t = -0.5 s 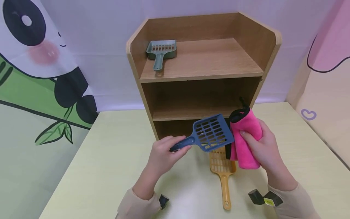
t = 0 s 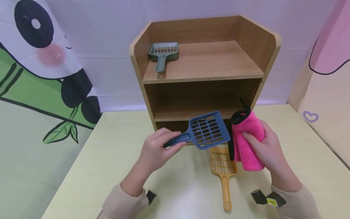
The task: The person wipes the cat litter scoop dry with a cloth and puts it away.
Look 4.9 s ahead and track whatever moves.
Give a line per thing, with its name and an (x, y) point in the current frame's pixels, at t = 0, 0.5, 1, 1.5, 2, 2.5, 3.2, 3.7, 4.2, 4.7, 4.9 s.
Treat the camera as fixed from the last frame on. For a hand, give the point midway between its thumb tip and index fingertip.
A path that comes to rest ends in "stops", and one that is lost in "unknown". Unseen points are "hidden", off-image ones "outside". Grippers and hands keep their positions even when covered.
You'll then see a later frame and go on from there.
blue litter scoop: (201, 133) (199, 124) (202, 97) (199, 73) (197, 66) (199, 66) (195, 57) (194, 54) stops
pink cloth with black trim: (247, 138) (247, 138) (246, 139) (245, 140) (244, 141) (245, 140) (245, 140) (246, 141) (249, 139) (253, 137) (254, 137)
left hand: (179, 140) (173, 131) (172, 108) (175, 80) (184, 77) (196, 88) (194, 76) (195, 71) (194, 69) (192, 82) (191, 92)

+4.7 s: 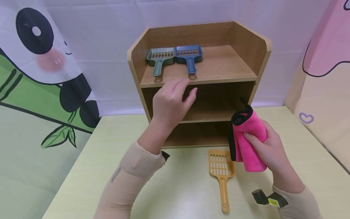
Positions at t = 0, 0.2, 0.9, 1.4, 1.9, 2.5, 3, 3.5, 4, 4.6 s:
yellow litter scoop: (222, 172) (222, 172) (222, 172) (222, 172) (222, 172) (222, 172) (222, 172) (222, 172) (223, 170) (216, 168)
left hand: (188, 85) (187, 94) (190, 128) (193, 144) (196, 157) (204, 172) (212, 180) (216, 179) (217, 178) (207, 175)

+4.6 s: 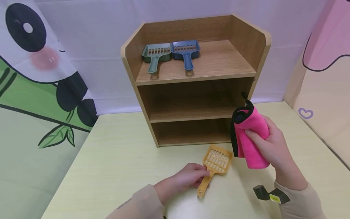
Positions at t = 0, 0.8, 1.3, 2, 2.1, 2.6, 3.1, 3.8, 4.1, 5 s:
yellow litter scoop: (215, 166) (204, 159) (201, 140) (204, 143) (204, 145) (206, 143) (205, 149) (204, 168) (205, 173) (205, 163)
pink cloth with black trim: (250, 135) (248, 136) (248, 135) (232, 142) (229, 144) (227, 144) (228, 144) (221, 164) (217, 166) (224, 157)
left hand: (206, 173) (189, 162) (183, 148) (185, 148) (186, 149) (187, 148) (185, 152) (185, 162) (187, 165) (185, 159)
right hand: (242, 123) (240, 124) (240, 124) (226, 129) (222, 131) (219, 132) (219, 132) (204, 154) (201, 156) (210, 148)

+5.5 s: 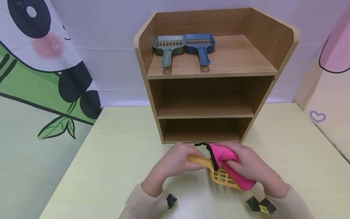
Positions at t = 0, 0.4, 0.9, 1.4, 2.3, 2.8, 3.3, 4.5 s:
yellow litter scoop: (218, 170) (217, 163) (218, 161) (221, 166) (221, 169) (221, 163) (221, 152) (222, 133)
pink cloth with black trim: (229, 163) (234, 158) (237, 157) (234, 159) (232, 162) (236, 157) (244, 147) (240, 138)
left hand: (199, 163) (195, 158) (196, 157) (200, 159) (200, 161) (199, 158) (199, 153) (204, 147)
right hand: (214, 152) (220, 147) (223, 146) (220, 148) (218, 150) (223, 145) (235, 133) (233, 131)

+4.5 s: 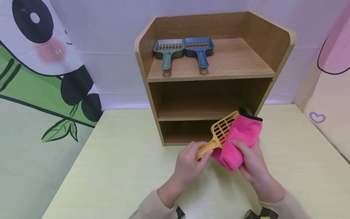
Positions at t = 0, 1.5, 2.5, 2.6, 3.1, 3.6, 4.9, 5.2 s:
yellow litter scoop: (221, 134) (224, 136) (227, 139) (226, 138) (226, 135) (227, 136) (222, 147) (220, 146)
pink cloth with black trim: (240, 139) (241, 144) (258, 136) (256, 138) (241, 144) (245, 141) (246, 150) (247, 152)
left hand: (204, 148) (209, 154) (207, 154) (207, 154) (209, 155) (208, 155) (196, 153) (194, 152)
right hand: (233, 132) (228, 138) (252, 131) (249, 132) (231, 138) (238, 135) unknown

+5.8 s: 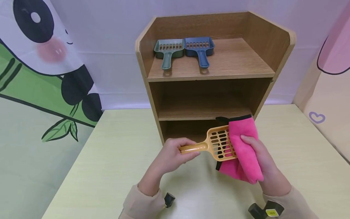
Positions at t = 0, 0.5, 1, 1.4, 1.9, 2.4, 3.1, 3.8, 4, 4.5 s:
yellow litter scoop: (218, 144) (216, 145) (216, 143) (217, 150) (214, 157) (215, 150) (215, 154) (217, 147) (216, 149) (217, 153)
pink cloth with black trim: (243, 150) (240, 151) (240, 146) (246, 144) (230, 150) (239, 150) (233, 150) (235, 146) (232, 149) (235, 150)
left hand: (194, 151) (193, 149) (194, 148) (195, 152) (198, 151) (201, 153) (203, 154) (199, 150) (199, 150) (203, 152)
right hand: (232, 134) (228, 137) (234, 130) (238, 131) (216, 149) (222, 145) (219, 147) (228, 140) (225, 141) (219, 145)

